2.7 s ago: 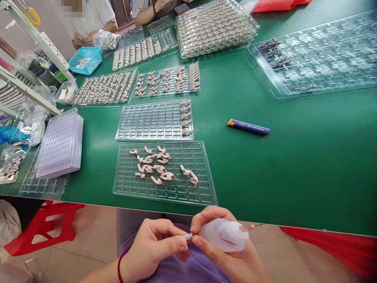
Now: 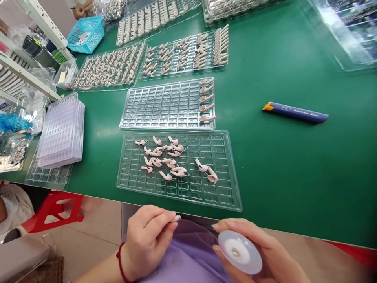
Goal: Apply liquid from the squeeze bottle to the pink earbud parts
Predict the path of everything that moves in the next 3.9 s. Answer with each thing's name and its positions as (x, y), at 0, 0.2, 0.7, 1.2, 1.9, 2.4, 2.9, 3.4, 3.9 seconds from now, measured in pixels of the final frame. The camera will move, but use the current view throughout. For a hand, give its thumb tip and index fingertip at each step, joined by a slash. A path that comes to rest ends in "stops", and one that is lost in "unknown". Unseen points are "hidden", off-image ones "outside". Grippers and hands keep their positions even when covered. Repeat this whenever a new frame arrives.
translucent squeeze bottle: (239, 252) (219, 262) (201, 246) (200, 245) (200, 248) (212, 256) (225, 265) (229, 266) (318, 222)
pink earbud part: (177, 218) (181, 227) (178, 223) (179, 221) (180, 220) (176, 223) (182, 225) (184, 223) (192, 137)
left hand: (170, 223)/(177, 217) (183, 230)/(182, 230) (185, 220)/(180, 226) (185, 217)/(184, 227) (183, 215)/(183, 223) (183, 229)/(178, 225) (181, 234)/(185, 225) (183, 232)/(186, 223) (183, 141)/(187, 144)
right hand: (223, 246)/(225, 226) (201, 237)/(202, 230) (197, 228)/(190, 224) (197, 226)/(190, 224) (198, 229)/(188, 225) (196, 230)/(194, 229) (205, 235)/(207, 237) (206, 237)/(208, 237) (257, 201)/(290, 197)

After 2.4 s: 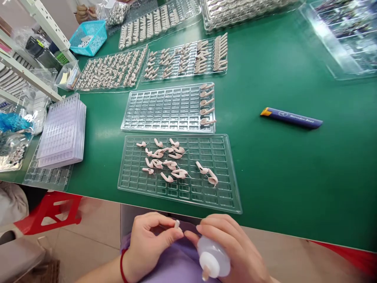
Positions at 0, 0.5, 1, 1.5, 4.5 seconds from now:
translucent squeeze bottle: (213, 257) (226, 267) (231, 267) (316, 224) (256, 196)
pink earbud part: (177, 225) (184, 227) (186, 225) (194, 139) (194, 89)
left hand: (184, 231)/(179, 227) (183, 236)/(187, 226) (184, 233)/(188, 224) (185, 144)/(188, 146) (212, 148)/(198, 147)
right hand: (197, 231)/(196, 230) (206, 237)/(208, 239) (207, 239)/(210, 238) (257, 203)/(289, 199) (236, 188)/(239, 177)

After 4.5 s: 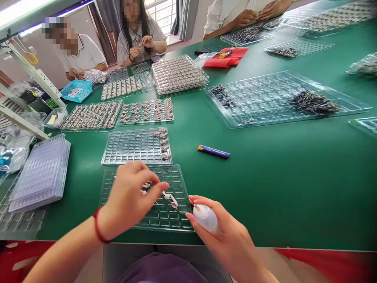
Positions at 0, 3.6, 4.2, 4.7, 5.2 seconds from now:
translucent squeeze bottle: (206, 218) (176, 282) (168, 274) (168, 275) (193, 275)
pink earbud part: (167, 195) (153, 261) (154, 258) stops
left hand: (166, 181)/(160, 180) (152, 260)/(155, 261) (154, 254)/(158, 263) (156, 253)/(158, 261) (152, 266)/(153, 256)
right hand: (193, 213)/(193, 203) (174, 269)/(160, 253) (174, 258)/(159, 255) (174, 261)/(160, 255) (178, 258)/(176, 247)

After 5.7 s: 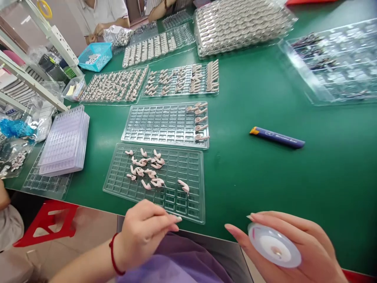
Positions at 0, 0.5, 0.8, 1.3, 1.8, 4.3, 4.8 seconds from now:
translucent squeeze bottle: (274, 245) (282, 235) (285, 235) (288, 230) (281, 226) hidden hidden
pink earbud part: (178, 219) (187, 109) (187, 110) (191, 116) stops
pink earbud part: (184, 186) (184, 186) (184, 186) (184, 186) (185, 183) (162, 218) (162, 219)
left hand: (170, 218)/(181, 216) (182, 113)/(185, 113) (183, 114)/(187, 115) (191, 172)/(191, 171) (190, 193)/(187, 186) (157, 223)/(162, 218) (157, 222)/(163, 218)
right hand: (232, 223)/(249, 217) (240, 213)/(259, 209) (243, 214)/(262, 209) (247, 212)/(264, 202) (241, 213)/(257, 202) unknown

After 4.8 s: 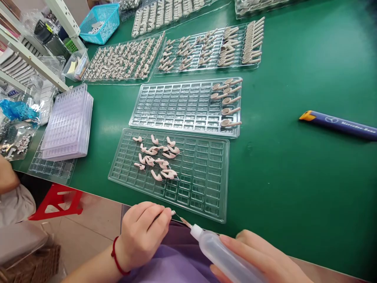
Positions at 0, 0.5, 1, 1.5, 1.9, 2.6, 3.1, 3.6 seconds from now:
translucent squeeze bottle: hidden (223, 270) (202, 261) (202, 260) (225, 280) (236, 246) (232, 240) (230, 236)
pink earbud part: (173, 213) (179, 234) (184, 232) (185, 231) (184, 235) (200, 135) (215, 92) (216, 105)
left hand: (165, 216)/(173, 212) (180, 238)/(181, 237) (189, 230)/(189, 239) (190, 230)/(189, 235) (187, 244)/(189, 237) (193, 138)/(195, 141) (197, 98)/(206, 106) (187, 135)/(169, 137)

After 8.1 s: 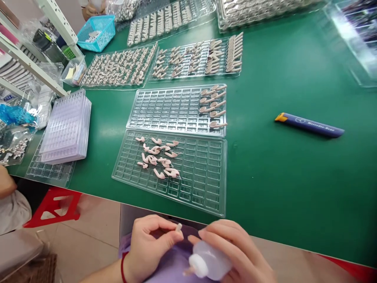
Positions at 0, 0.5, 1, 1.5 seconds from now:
translucent squeeze bottle: (210, 261) (232, 238) (230, 227) (232, 226)
pink earbud part: (178, 228) (183, 216) (192, 117) (196, 114)
left hand: (183, 232)/(180, 229) (177, 220)/(189, 219) (189, 118)/(193, 122) (193, 114)/(196, 120)
right hand: (205, 237)/(199, 236) (227, 224)/(219, 215) (230, 218)/(222, 209) (234, 216)/(225, 208)

